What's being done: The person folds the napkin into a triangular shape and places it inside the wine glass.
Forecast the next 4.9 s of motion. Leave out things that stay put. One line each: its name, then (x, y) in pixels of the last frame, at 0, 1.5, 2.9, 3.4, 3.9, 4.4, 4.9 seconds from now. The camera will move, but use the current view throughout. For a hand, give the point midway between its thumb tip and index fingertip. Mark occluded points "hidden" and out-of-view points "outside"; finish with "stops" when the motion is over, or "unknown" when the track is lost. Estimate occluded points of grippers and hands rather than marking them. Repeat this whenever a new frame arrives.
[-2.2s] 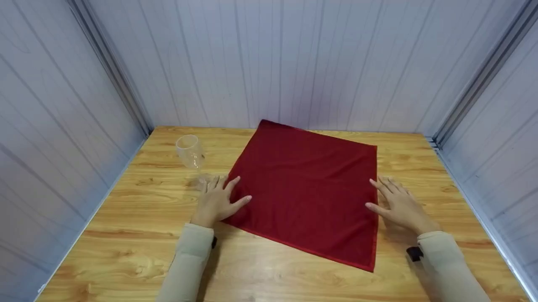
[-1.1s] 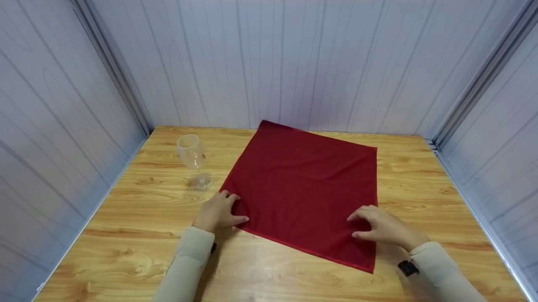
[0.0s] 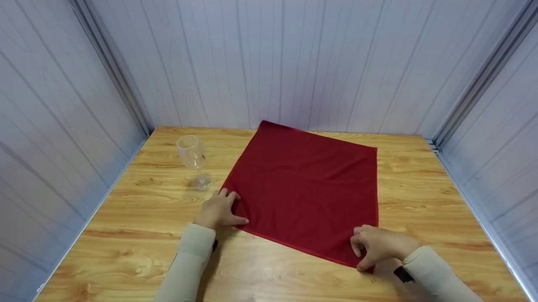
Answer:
left hand: (240, 209) (240, 209) (241, 209) (241, 207) (243, 202) stops
right hand: (357, 262) (339, 204) (322, 185) (325, 188) (331, 194) (333, 199) (334, 201)

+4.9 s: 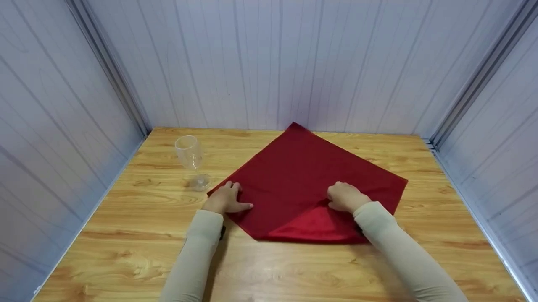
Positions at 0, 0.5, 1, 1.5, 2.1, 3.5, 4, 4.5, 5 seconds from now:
red cloth napkin: (305, 188) (307, 192) (308, 190) (307, 188) (310, 193) (317, 205) stops
left hand: (243, 198) (242, 199) (243, 200) (243, 200) (243, 202) (246, 212) (247, 217) (235, 207) (220, 203)
right hand: (333, 201) (334, 206) (324, 190) (323, 184) (326, 190) (335, 202) (337, 206) stops

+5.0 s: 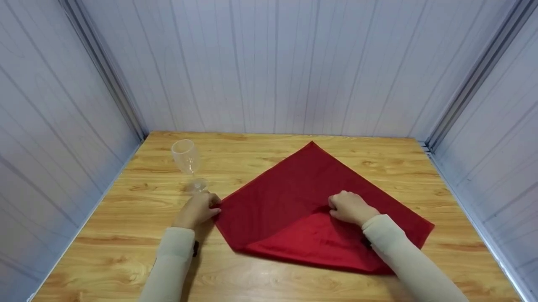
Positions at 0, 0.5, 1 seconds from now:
right hand: (332, 210) (330, 203) (319, 183)

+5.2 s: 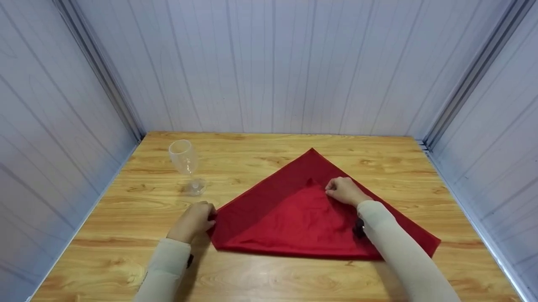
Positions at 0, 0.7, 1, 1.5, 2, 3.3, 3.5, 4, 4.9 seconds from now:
right hand: (324, 190) (325, 167) (327, 172) (331, 180) (331, 183) (332, 185) (333, 182) (336, 169) (346, 180)

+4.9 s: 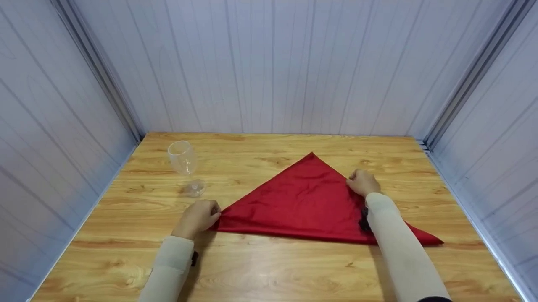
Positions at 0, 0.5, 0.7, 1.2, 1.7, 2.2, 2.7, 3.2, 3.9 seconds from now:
left hand: (216, 213) (216, 213) (216, 212) (217, 211) (222, 210) (249, 218) (277, 229) (297, 237) (294, 232)

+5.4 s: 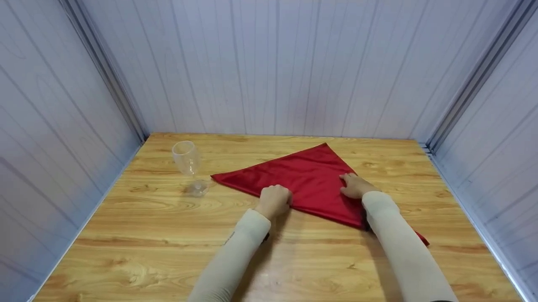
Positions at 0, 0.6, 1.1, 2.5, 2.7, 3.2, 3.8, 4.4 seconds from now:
left hand: (285, 203) (279, 194) (277, 193) (289, 197) (287, 194) (283, 191) (278, 188) (273, 184)

